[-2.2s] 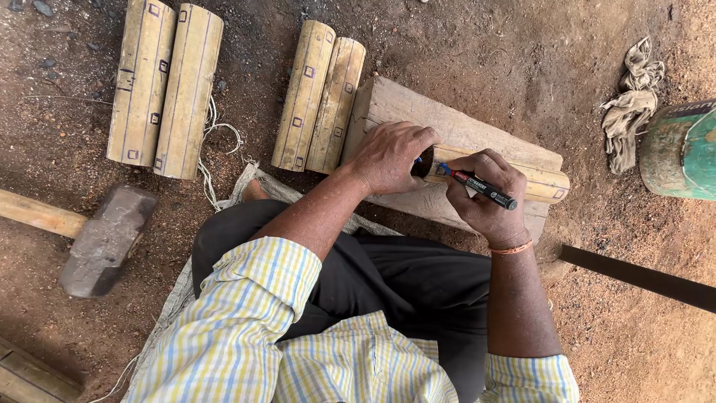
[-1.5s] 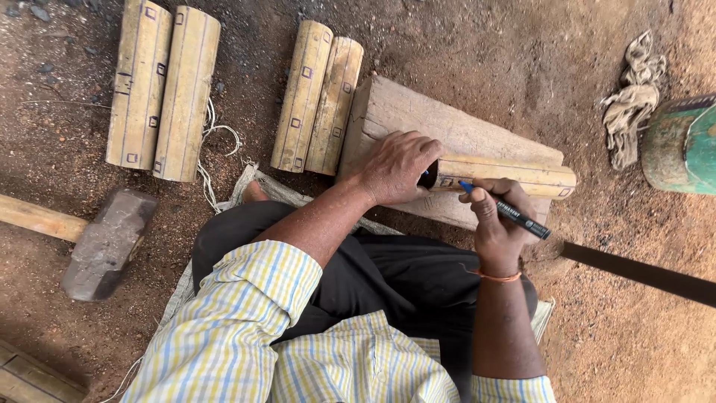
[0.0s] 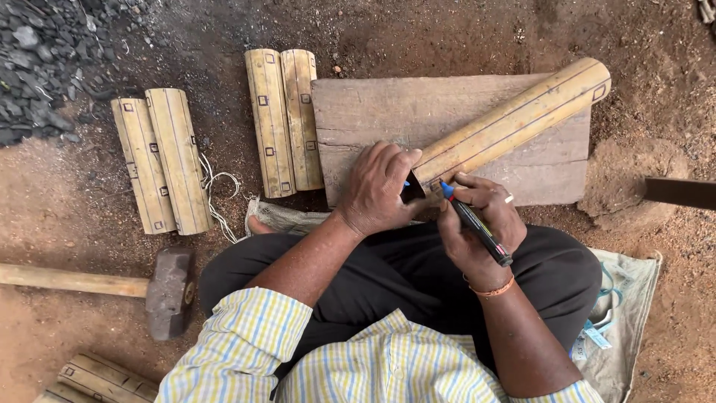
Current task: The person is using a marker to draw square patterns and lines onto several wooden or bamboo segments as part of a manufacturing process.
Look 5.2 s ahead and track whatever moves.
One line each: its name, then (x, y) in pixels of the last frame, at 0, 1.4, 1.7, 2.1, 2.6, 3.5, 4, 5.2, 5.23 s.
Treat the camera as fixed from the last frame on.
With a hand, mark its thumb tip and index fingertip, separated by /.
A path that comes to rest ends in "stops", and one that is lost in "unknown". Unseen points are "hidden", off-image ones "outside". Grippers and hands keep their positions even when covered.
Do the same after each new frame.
right hand: (446, 198)/(459, 194) (436, 204)/(449, 202) (442, 198)/(458, 198) (438, 202)/(453, 201) (454, 197)/(471, 204) (451, 201)/(461, 202) (450, 199)/(463, 201) (442, 203)/(452, 204) (443, 203)/(454, 204)

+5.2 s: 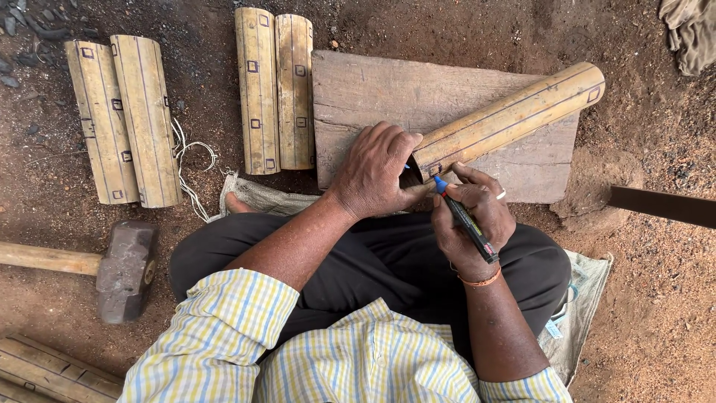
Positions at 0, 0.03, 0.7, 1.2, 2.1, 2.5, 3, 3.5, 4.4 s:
bamboo segment with drawn lines and squares: (507, 121) (507, 121) (512, 120) (498, 143) stops
black marker with blue tip: (465, 219) (468, 219) (474, 220) (451, 215) (447, 205) (448, 203) (446, 202) (454, 212) (459, 207)
left hand: (439, 192)/(416, 144) (438, 191)/(416, 144) (443, 193)/(420, 141) (428, 184)/(417, 130) (414, 181)/(417, 137) (416, 179)/(416, 136) (419, 179)/(416, 135) (418, 177)/(415, 139) (418, 183)/(417, 139)
right hand: (441, 192)/(452, 193) (442, 191)/(454, 193) (442, 191)/(457, 192) (425, 190)/(433, 187) (422, 186)/(424, 180) (422, 185)/(425, 177) (419, 185)/(424, 176) (425, 190)/(432, 184) (425, 183)/(437, 180)

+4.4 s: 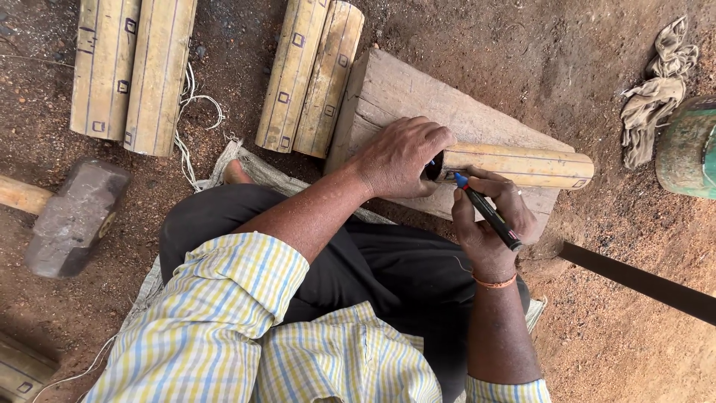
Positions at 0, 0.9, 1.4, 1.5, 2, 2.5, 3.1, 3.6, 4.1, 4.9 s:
bamboo segment with drawn lines and squares: (517, 166) (516, 168) (515, 167) (515, 166) (515, 166) (515, 164) (513, 162) (513, 163) (467, 155) (477, 134)
black marker with blue tip: (488, 212) (495, 214) (488, 210) (490, 210) (489, 209) (485, 213) (483, 210) (487, 214) (578, 232) (558, 223)
blue marker cap: hidden hidden hidden hidden hidden hidden (426, 162) (426, 162) (367, 119) (367, 105)
left hand: (434, 186)/(446, 144) (437, 185)/(445, 148) (436, 183)/(444, 146) (434, 182)/(443, 147) (436, 182)/(443, 146) (437, 180)/(443, 145) (432, 179)/(442, 142) (432, 178)/(442, 142) (382, 163)/(394, 104) (411, 118)/(398, 72)
right hand: (457, 185)/(472, 184) (465, 186)/(480, 186) (461, 183)/(476, 182) (462, 185)/(477, 184) (461, 186)/(475, 183) (460, 191)/(471, 186) (459, 186)/(470, 183) (462, 193)/(473, 193) (575, 213)/(588, 205) (550, 205)/(564, 195)

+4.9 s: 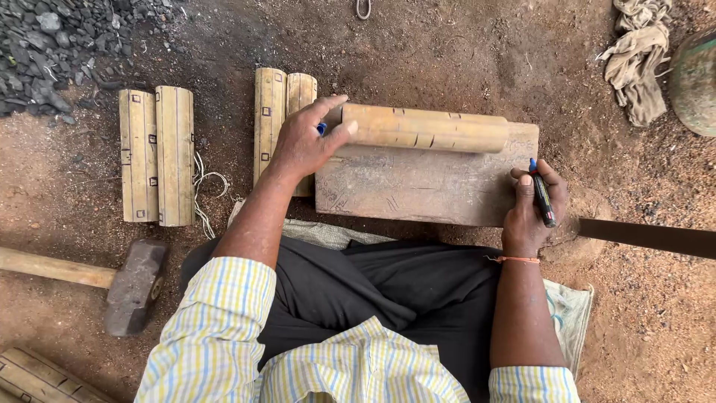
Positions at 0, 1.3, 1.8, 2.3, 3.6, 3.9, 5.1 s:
bamboo segment with drawn lines and squares: (423, 129) (429, 195) (443, 171) (444, 175) (460, 137) stops
black marker with blue tip: (541, 194) (530, 214) (541, 202) (568, 205) (427, 205) (427, 203) (431, 200)
left hand: (355, 129)/(344, 97) (355, 219)/(351, 180) (367, 201)/(361, 149) (369, 206)/(364, 158) (410, 189)/(396, 140) (409, 187)/(395, 139) (402, 186)/(396, 140)
right hand: (526, 177)/(541, 165) (505, 198)/(521, 185) (517, 184)/(535, 173) (547, 188)/(571, 174) (403, 182)/(413, 182) (403, 182)/(412, 180) (409, 178)/(417, 179)

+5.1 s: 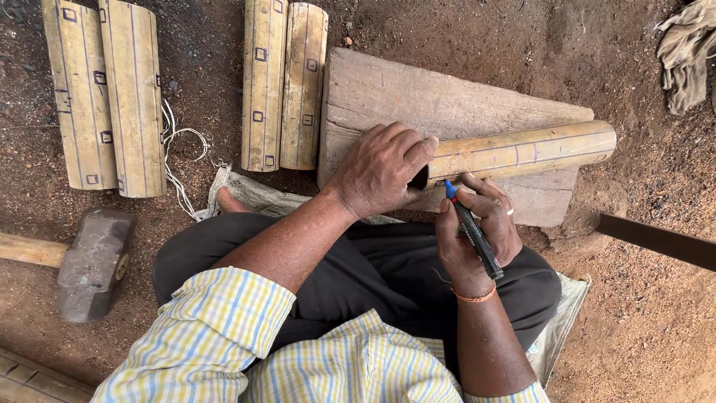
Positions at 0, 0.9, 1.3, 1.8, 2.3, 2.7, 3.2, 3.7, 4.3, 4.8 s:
bamboo segment with drawn lines and squares: (521, 152) (521, 152) (522, 150) (519, 151) (523, 151) (528, 152) (393, 158) (417, 154) (396, 158) (410, 171)
black marker with blue tip: (473, 229) (472, 234) (463, 233) (462, 233) (464, 229) (487, 232) (623, 272) (586, 208) (611, 240) (536, 213)
left hand: (428, 195)/(432, 139) (429, 193)/(432, 140) (425, 193)/(432, 137) (431, 196)/(431, 138) (434, 197)/(434, 138) (433, 191)/(437, 135) (329, 203)/(328, 140) (395, 190)/(377, 140) (415, 204)/(402, 138) (422, 211)/(414, 151)
right hand: (447, 195)/(459, 199) (448, 200)/(458, 204) (442, 200)/(451, 206) (442, 199)/(451, 204) (439, 197)/(452, 200) (457, 198)/(470, 203) (610, 243)/(619, 232) (560, 202)/(564, 201) (592, 217)/(597, 219) (514, 187)/(532, 187)

